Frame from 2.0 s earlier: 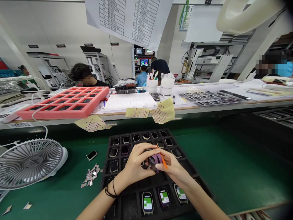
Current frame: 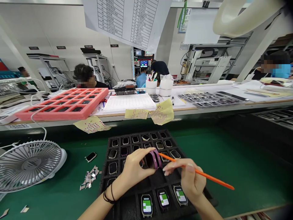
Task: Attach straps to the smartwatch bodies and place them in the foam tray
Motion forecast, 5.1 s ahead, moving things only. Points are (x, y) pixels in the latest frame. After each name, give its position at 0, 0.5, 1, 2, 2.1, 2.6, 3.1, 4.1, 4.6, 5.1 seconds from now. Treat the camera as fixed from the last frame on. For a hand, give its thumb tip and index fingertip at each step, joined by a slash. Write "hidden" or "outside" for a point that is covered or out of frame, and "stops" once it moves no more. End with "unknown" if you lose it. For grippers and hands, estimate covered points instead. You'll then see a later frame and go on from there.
orange pry stick: (197, 171) (169, 160) (174, 161) (154, 167) (151, 171) (166, 194) (170, 198) (162, 160) (168, 164) (163, 144)
purple smartwatch body: (151, 160) (153, 159) (155, 160) (146, 164) (145, 173) (143, 170) stops
purple smartwatch body: (158, 158) (152, 160) (146, 162) (132, 170) (131, 175) stops
silver smartwatch body: (146, 205) (146, 205) (146, 205) (146, 205) (146, 205) (146, 205) (149, 203) (139, 166) (144, 169) (140, 148)
purple smartwatch body: (163, 199) (163, 199) (163, 199) (163, 199) (163, 199) (162, 202) (163, 203) (152, 161) (156, 167) (152, 146)
left hand: (150, 165)/(154, 149) (154, 167)/(155, 149) (157, 170)/(155, 152) (135, 184)/(136, 168) (132, 187)/(134, 172) (144, 211)/(143, 201) (154, 208)/(153, 194) (139, 161)/(140, 156) (146, 169)/(145, 159) (140, 145)/(141, 139)
right hand: (186, 162)/(173, 168) (155, 159)/(167, 162) (163, 156)/(171, 163) (146, 170)/(152, 169) (144, 175)/(149, 173) (162, 189)/(161, 193) (161, 194)/(159, 199) (153, 164)/(152, 155) (159, 164)/(154, 160) (154, 146)/(151, 140)

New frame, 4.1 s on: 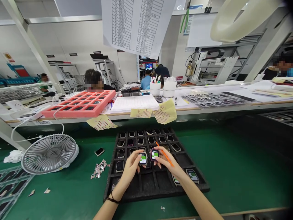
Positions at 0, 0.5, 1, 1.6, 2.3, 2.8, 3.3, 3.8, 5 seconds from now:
orange pry stick: (164, 154) (169, 157) (164, 140) (161, 144) stops
silver smartwatch body: (143, 159) (147, 161) (144, 143) (141, 146) (142, 146) (141, 146) (140, 146) (142, 144) (140, 147)
purple smartwatch body: (155, 155) (158, 159) (154, 141) (152, 146) stops
left hand: (143, 155)/(144, 151) (149, 160)/(148, 153) (144, 140)/(145, 136) (140, 143)/(142, 139) (141, 145)/(142, 139) (139, 143)/(141, 139) (138, 142)/(141, 141) (144, 146)/(142, 137) (139, 142)/(141, 141)
right hand: (156, 157)/(154, 150) (160, 156)/(156, 153) (156, 141)/(154, 136) (153, 145)/(151, 141) (154, 144)/(151, 141) (153, 147)/(151, 141) (152, 147)/(150, 141) (153, 145)/(152, 141) (155, 143)/(152, 141)

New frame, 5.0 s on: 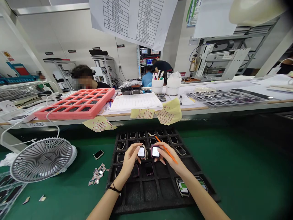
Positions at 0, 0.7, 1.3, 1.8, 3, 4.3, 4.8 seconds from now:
left hand: (140, 147)/(142, 145) (141, 147)/(142, 147) (145, 150)/(141, 144) (143, 149)/(143, 142) (143, 149)/(141, 142) (143, 149)/(142, 143) (145, 151)/(142, 142)
right hand: (158, 149)/(154, 146) (157, 148)/(155, 147) (155, 154)/(154, 146) (157, 150)/(156, 145) (156, 150)/(155, 145) (159, 145)/(159, 146) (156, 152)/(157, 144)

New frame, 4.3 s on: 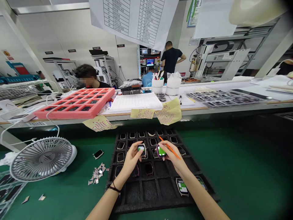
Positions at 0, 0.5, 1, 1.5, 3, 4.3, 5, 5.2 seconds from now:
orange pry stick: (169, 148) (167, 148) (163, 150) (161, 157) (181, 170) (182, 174) (178, 172) (178, 172)
silver smartwatch body: (141, 150) (141, 149) (149, 157) (146, 161) (146, 162) stops
purple smartwatch body: (161, 150) (158, 149) (156, 152) (151, 157) (153, 160) stops
left hand: (143, 149)/(142, 142) (145, 150)/(142, 142) (152, 163)/(150, 150) (148, 164)/(151, 151) (151, 167)/(151, 154) (151, 168)/(152, 154) stops
right hand: (159, 145)/(158, 146) (156, 151)/(157, 144) (155, 150)/(151, 147) (151, 161)/(146, 151) (175, 161)/(162, 167) (174, 163)/(161, 170) (171, 162)/(159, 170) (171, 163)/(159, 171)

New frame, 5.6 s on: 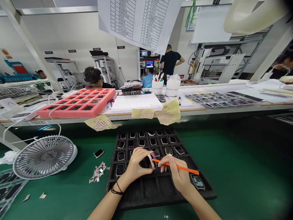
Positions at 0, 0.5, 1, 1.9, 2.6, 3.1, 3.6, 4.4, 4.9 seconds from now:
orange pry stick: (175, 166) (172, 165) (184, 166) (206, 170) (206, 178) (206, 155) (178, 136) (166, 142) (167, 143)
silver smartwatch body: (148, 161) (155, 162) (161, 162) hidden (159, 165) stops
purple smartwatch body: (154, 159) (153, 163) (151, 166) (173, 164) stops
silver smartwatch body: (181, 184) (181, 184) (181, 184) (181, 184) (186, 183) (187, 185) (163, 158) (148, 148) (147, 149)
silver smartwatch body: (197, 182) (197, 182) (197, 182) (197, 182) (198, 182) (189, 149) (168, 134) (155, 141) (157, 143)
left hand: (152, 166)/(154, 153) (157, 166)/(157, 150) (165, 170)/(160, 155) (176, 174)/(172, 170) (193, 188)/(185, 180) (192, 205)/(190, 174) (167, 169)/(166, 152) (147, 145)/(149, 141) (149, 147)/(149, 142)
right hand: (170, 158)/(159, 167) (158, 164)/(169, 167) (172, 159)/(180, 168) (199, 163)/(200, 172) (198, 174)/(193, 176) (192, 150)/(187, 143) (165, 138)/(165, 129) (157, 144)/(155, 138) (158, 140)/(155, 139)

